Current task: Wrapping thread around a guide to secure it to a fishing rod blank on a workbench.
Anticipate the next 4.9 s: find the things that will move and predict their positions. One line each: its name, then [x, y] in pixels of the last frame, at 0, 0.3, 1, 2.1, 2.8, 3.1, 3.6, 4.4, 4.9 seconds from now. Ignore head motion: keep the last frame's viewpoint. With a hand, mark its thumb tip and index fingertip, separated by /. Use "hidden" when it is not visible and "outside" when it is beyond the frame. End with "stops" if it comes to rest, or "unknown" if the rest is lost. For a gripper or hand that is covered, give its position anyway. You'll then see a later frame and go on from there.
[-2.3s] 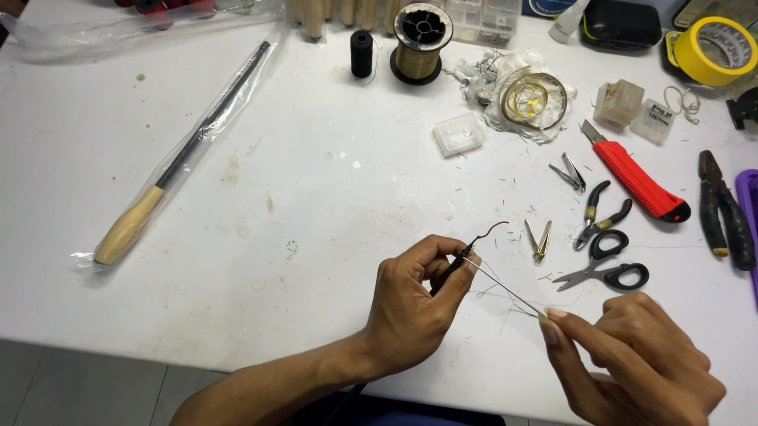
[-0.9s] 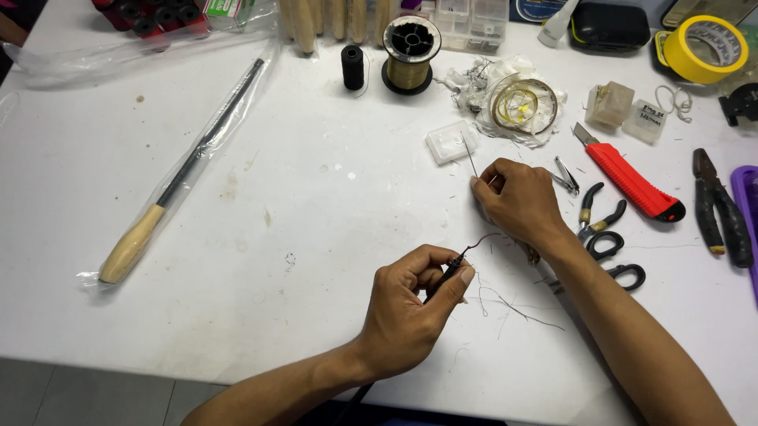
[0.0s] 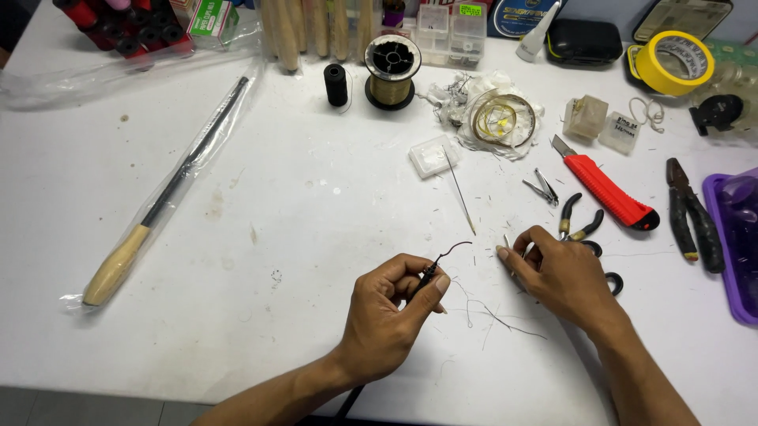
right hand: [501, 254]/[520, 257] [504, 253]/[520, 260] [510, 252]/[520, 261] [513, 255]/[522, 263] [512, 259]/[523, 265] [514, 263]/[524, 269] [511, 264]/[522, 271] [505, 265]/[526, 278] [500, 262]/[523, 279]

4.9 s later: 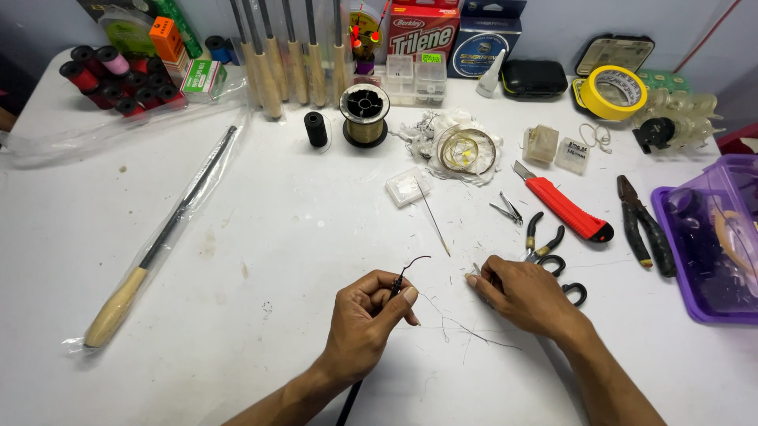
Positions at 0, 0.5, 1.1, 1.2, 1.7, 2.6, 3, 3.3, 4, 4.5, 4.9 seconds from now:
black fishing rod with wooden handle: [374, 337] [375, 335] [374, 332] [377, 334] [401, 343] [407, 341] stops
gold nail clipper: [482, 276] [482, 276] [482, 276] [482, 276] [483, 274] [497, 261] [495, 278] [485, 294] [474, 298] [468, 303] [468, 306]
left hand: [413, 291]/[413, 297] [413, 290]/[413, 297] [412, 288]/[412, 294] [413, 289]/[413, 293] [451, 296]/[448, 303] [455, 302]/[442, 287] [451, 299]/[440, 287] [447, 299]/[440, 290] [448, 302]/[447, 294] [454, 305]/[453, 306] [454, 308]/[455, 307]
right hand: [470, 279]/[493, 293] [470, 279]/[493, 292] [470, 279]/[493, 292] [470, 279]/[494, 293] [470, 275]/[486, 283] [492, 264]/[497, 277] [493, 292]/[525, 255] [491, 315]/[521, 287] [474, 324]/[504, 301] [470, 327]/[499, 307] [470, 331]/[502, 313]

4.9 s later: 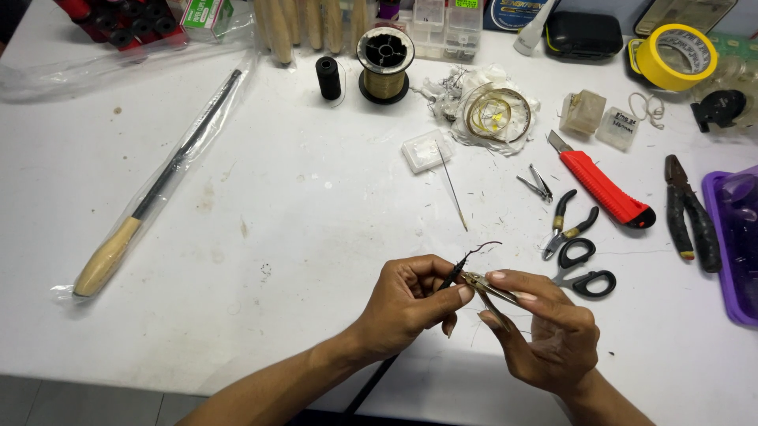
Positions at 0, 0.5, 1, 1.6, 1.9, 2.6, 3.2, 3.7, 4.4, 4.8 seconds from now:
black fishing rod with wooden handle: [416, 324] [415, 326] [416, 326] [417, 327] [416, 327] [414, 324] [411, 325] [411, 324] [396, 306] [408, 309]
gold nail clipper: [488, 291] [488, 291] [487, 292] [487, 291] [486, 291] [507, 275] [513, 259] stops
left hand: [471, 292]/[472, 291] [473, 293]/[474, 290] [473, 294]/[474, 291] [474, 295]/[475, 292] [473, 293]/[473, 294] [471, 286]/[470, 288] [469, 287]/[468, 288] [468, 285]/[467, 287] [434, 265]/[423, 240] [444, 259]/[455, 255]
right hand: [486, 318]/[528, 303] [486, 318]/[529, 305] [487, 318]/[526, 309] [487, 316]/[525, 304] [487, 315]/[525, 303] [508, 300]/[551, 278] [497, 248]/[516, 235] [489, 287]/[482, 268] [531, 232]/[536, 224] [502, 260]/[514, 256]

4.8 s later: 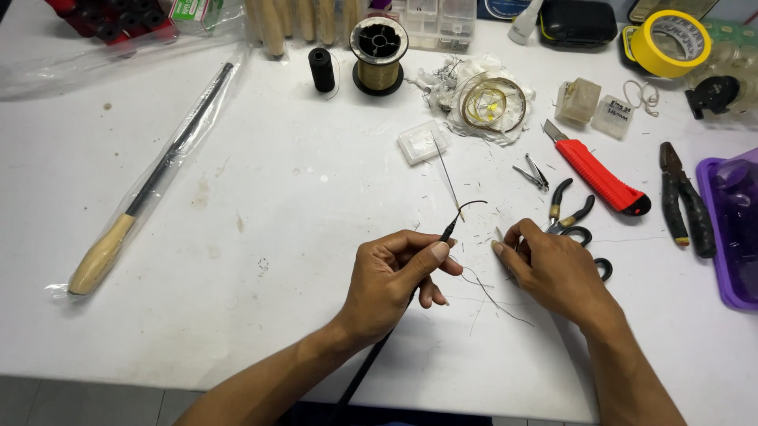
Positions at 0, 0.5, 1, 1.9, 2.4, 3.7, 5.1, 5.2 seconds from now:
black fishing rod with wooden handle: [409, 298] [410, 301] [416, 304] [424, 310] stops
gold nail clipper: [506, 246] [508, 237] [512, 251] [503, 272] [498, 271] [498, 273] [509, 234] [504, 237]
left hand: [443, 248]/[455, 244] [446, 250]/[458, 245] [459, 266]/[454, 260] [463, 271]/[469, 251] [465, 273]/[471, 252] [467, 273]/[473, 254] [456, 265]/[471, 270] [456, 264]/[473, 269]
right hand: [500, 249]/[512, 245] [499, 238]/[509, 245] [503, 273]/[544, 234] [503, 304]/[546, 285] [499, 302]/[540, 285] [499, 297]/[534, 287] [504, 232]/[511, 245] [498, 232]/[510, 248]

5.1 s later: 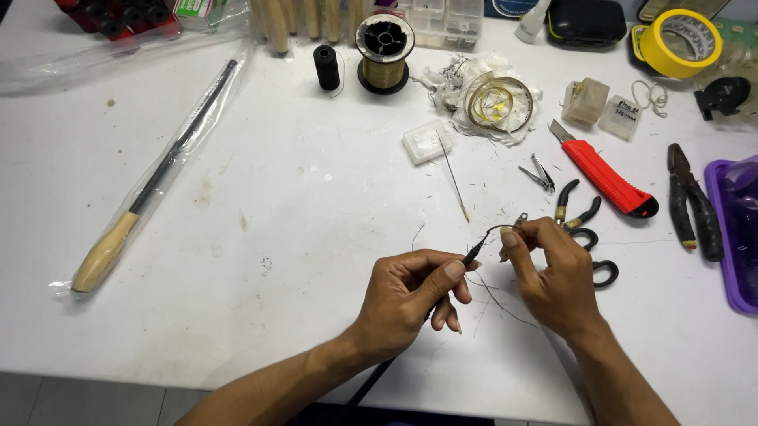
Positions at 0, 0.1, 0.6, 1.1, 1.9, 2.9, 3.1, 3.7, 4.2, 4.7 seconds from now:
black fishing rod with wooden handle: [428, 315] [427, 314] [424, 316] [431, 317] [435, 326] [437, 328] [438, 329] [443, 328] [507, 301] [568, 286]
left hand: [459, 269]/[474, 274] [459, 267]/[476, 273] [457, 270]/[472, 268] [472, 280]/[467, 269] [477, 294]/[466, 273] [483, 296]/[467, 275] [480, 297]/[467, 270] [459, 269]/[476, 287] [470, 284]/[482, 312] [498, 340]/[485, 344]
right hand: [508, 235]/[514, 247] [502, 235]/[513, 251] [498, 238]/[517, 248] [503, 272]/[484, 261] [508, 261]/[490, 258] [510, 260]/[497, 261] [493, 273]/[475, 261] [532, 231]/[517, 236] [664, 186]/[641, 197] outside/[728, 185]

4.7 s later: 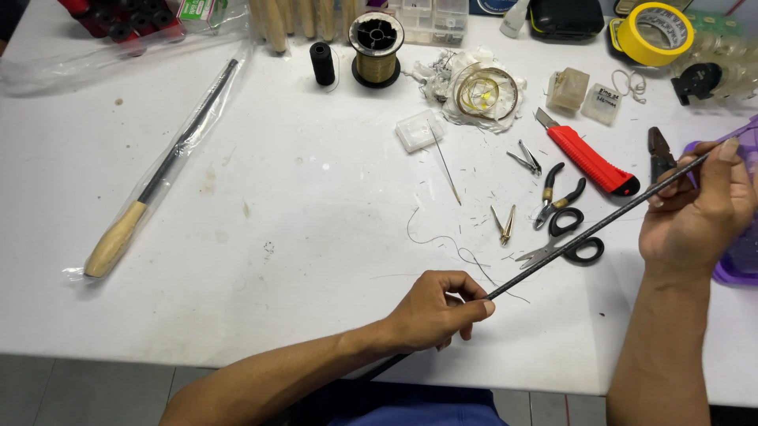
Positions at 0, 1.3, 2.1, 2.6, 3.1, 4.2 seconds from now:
black fishing rod with wooden handle: [557, 254] [413, 285] [391, 284] [405, 285] [407, 295] [397, 287]
left hand: [492, 306]/[481, 312] [454, 230]/[458, 215] [433, 212]/[438, 193] [448, 228]/[459, 205] [455, 239]/[468, 222] [443, 231]/[456, 211]
right hand: [729, 142]/[699, 154] [473, 197]/[467, 188] [465, 229]/[467, 229] [476, 217]/[477, 221] [485, 215]/[486, 220] [523, 209]/[520, 215]

